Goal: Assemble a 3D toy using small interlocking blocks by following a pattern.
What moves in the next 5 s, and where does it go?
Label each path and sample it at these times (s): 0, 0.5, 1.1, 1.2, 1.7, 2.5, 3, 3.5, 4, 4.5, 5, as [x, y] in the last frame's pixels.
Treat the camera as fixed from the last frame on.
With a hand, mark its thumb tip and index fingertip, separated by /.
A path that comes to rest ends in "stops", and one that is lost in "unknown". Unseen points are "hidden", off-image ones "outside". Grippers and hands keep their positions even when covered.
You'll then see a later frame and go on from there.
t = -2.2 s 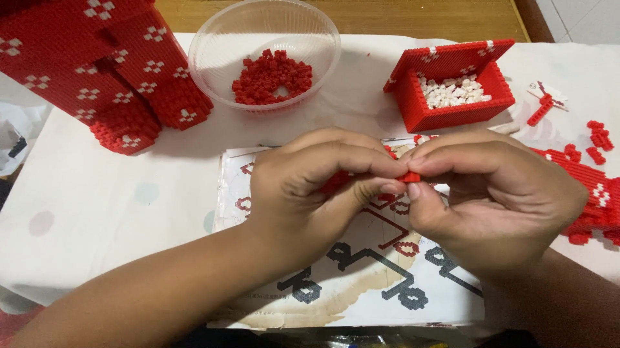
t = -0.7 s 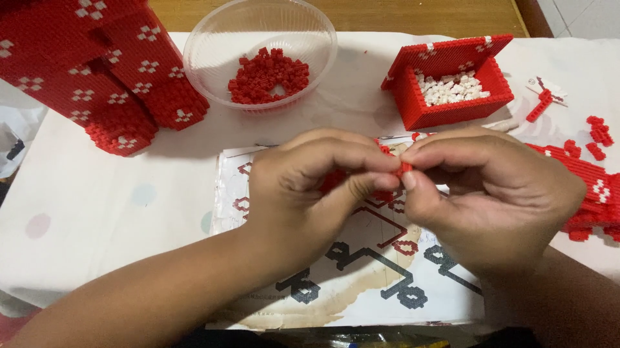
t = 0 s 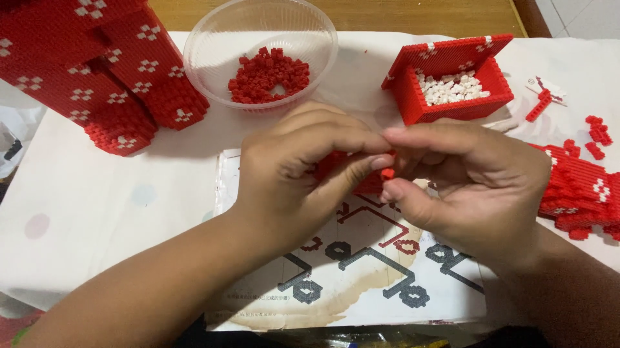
hollow red block assembly with white flowers: [347, 171] [347, 171] [363, 153] [368, 139] [371, 136] [375, 137] [367, 134] [371, 148] stops
tiny red block piece: [387, 174] [385, 166] [414, 139] [421, 138] [474, 134] [385, 156] hidden hidden hidden hidden hidden
tiny red block piece: [391, 153] [356, 152] hidden hidden hidden hidden hidden hidden hidden hidden hidden
left hand: [392, 159]/[387, 147] [377, 159]/[369, 122] [374, 193]/[359, 121] [381, 186]/[369, 102] [345, 174]/[366, 92] [364, 178]/[382, 88] [360, 173]/[374, 97] [382, 196]/[386, 97] [370, 188]/[382, 98] [375, 188]/[380, 98] [382, 187]/[379, 100]
right hand: [385, 181]/[399, 133] [384, 171]/[386, 147] [420, 149]/[411, 146] [432, 146]/[409, 134] [473, 130]/[478, 128] [394, 164]/[390, 145] [393, 177]/[400, 139] [395, 198]/[401, 161] [395, 191]/[402, 157] stops

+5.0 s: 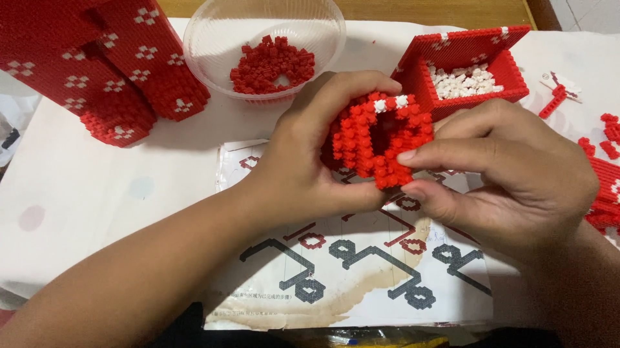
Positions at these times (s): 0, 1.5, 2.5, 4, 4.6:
hollow red block assembly with white flowers: [382, 138] [382, 132] [380, 146] [376, 154] [376, 156]
small white mallet: hidden hidden [448, 128] [523, 106] [482, 100]
left hand: [391, 184]/[392, 92] [392, 181]/[390, 87] [386, 203]/[409, 129] [412, 181]/[396, 118] [414, 172]/[396, 116]
right hand: [402, 185]/[413, 154] [419, 165]/[427, 147] [492, 120]/[490, 128] [579, 160]/[542, 167] [592, 136]/[555, 148]

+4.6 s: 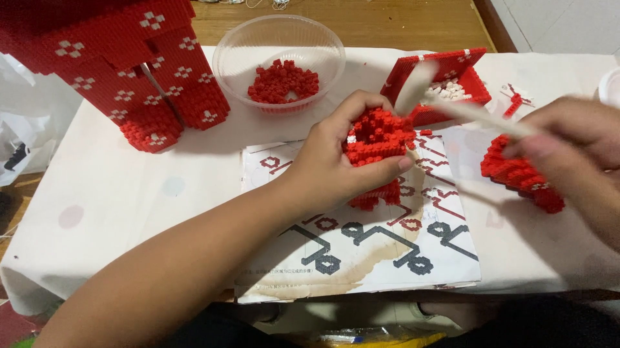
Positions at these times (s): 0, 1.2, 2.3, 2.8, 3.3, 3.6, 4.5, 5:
hollow red block assembly with white flowers: [379, 155] [381, 156] [381, 158] [392, 176] [391, 182] [390, 179] [394, 198] [397, 199]
hollow red block assembly with white flowers: [521, 174] [521, 174] [521, 174] [521, 174] [521, 174] [541, 161] [484, 206] [482, 206]
small white mallet: [455, 108] [523, 45] [509, 65] [455, 177] [445, 191] stops
left hand: [410, 165]/[392, 124] [410, 166]/[394, 125] [412, 169]/[395, 128] [413, 219]/[416, 151] [412, 227]/[419, 158] [412, 226]/[416, 155] [416, 235]/[423, 170] [421, 239]/[426, 172]
right hand: [539, 135]/[515, 147] [555, 117]/[539, 133] [570, 124]/[536, 140] [489, 190]/[486, 181] [507, 176]/[541, 114] [511, 179]/[551, 122] [441, 254]/[501, 180] [448, 258]/[507, 181]

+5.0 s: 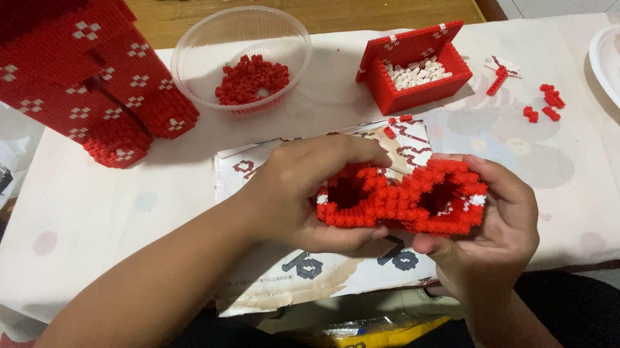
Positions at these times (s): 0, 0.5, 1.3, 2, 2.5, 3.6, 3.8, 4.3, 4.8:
hollow red block assembly with white flowers: [355, 197] [351, 164] [338, 163] [327, 191] [335, 205] [340, 204] stops
hollow red block assembly with white flowers: [443, 197] [550, 147] [514, 145] stops
tiny red block piece: [389, 132] [389, 132] [389, 132] [370, 137] [350, 117] hidden hidden hidden hidden
left hand: [383, 237]/[381, 165] [371, 214]/[364, 111] [347, 211]/[365, 142] [331, 243]/[359, 186] [330, 254]/[362, 193] [330, 248]/[363, 200] [325, 245]/[353, 201] [329, 247]/[357, 200] [337, 251]/[356, 201]
right hand: [419, 251]/[478, 164] [534, 173]/[554, 107] [401, 139]/[411, 137] [390, 140]/[386, 136] [372, 128]/[383, 124] [381, 213]/[355, 195] [379, 218]/[357, 184] [383, 217]/[363, 191] [382, 218]/[365, 192]

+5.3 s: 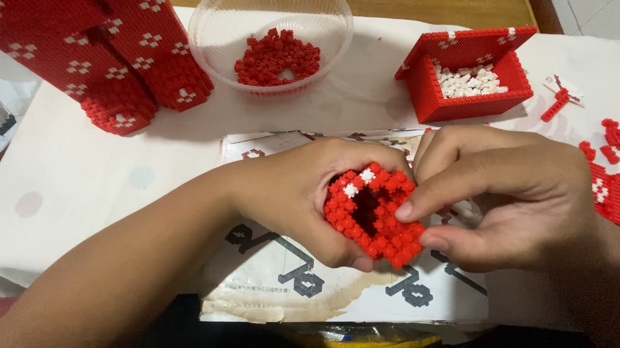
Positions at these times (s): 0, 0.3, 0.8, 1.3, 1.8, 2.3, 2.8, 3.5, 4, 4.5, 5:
hollow red block assembly with white flowers: [374, 213] [376, 214] [379, 215] [381, 199] [368, 146] [357, 118] [351, 114] [384, 142] [403, 138] [454, 105] [455, 137]
left hand: [362, 269]/[399, 207] [367, 270]/[405, 205] [371, 272]/[408, 207] [377, 252]/[395, 195] [387, 137]/[405, 127] [322, 38]/[346, 83] [337, 58]/[353, 103] [383, 120]/[393, 105] [392, 117]/[397, 94] [393, 145]/[416, 77] [390, 159]/[408, 96]
right hand: [420, 239]/[401, 210] [426, 241]/[405, 213] [420, 241]/[408, 216] [458, 190]/[421, 159] [451, 131]/[430, 141] [374, 214]/[382, 117] [374, 199]/[374, 143] [414, 179]/[386, 109] [431, 145]/[409, 96] [454, 174]/[523, 13] [434, 207]/[513, 61]

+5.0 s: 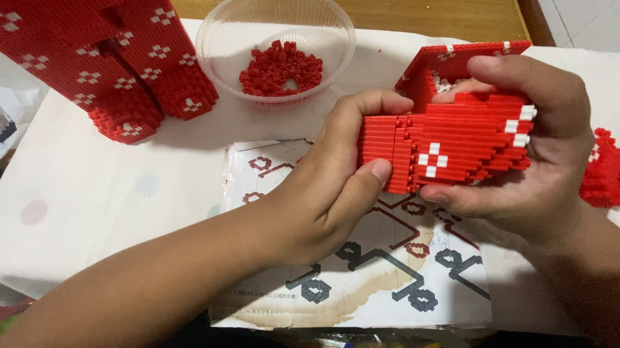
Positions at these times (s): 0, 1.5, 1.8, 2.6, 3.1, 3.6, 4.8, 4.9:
hollow red block assembly with white flowers: [444, 142] [381, 191] [377, 194] [377, 193] [379, 192] stops
small white mallet: hidden [444, 220] [430, 188] [460, 196] [464, 193] [499, 181] [523, 188] [500, 188]
left hand: [384, 162]/[400, 104] [378, 221]/[396, 162] [377, 219]/[401, 162] [376, 197]/[397, 161] [378, 196]/[399, 161] [378, 197]/[400, 164] stops
right hand: [427, 208]/[496, 72] [434, 230]/[439, 206] [447, 214]/[460, 210] [532, 224]/[515, 214] [538, 223]/[519, 215] [560, 223]/[534, 217] [572, 232]/[547, 222] [541, 236]/[525, 224]

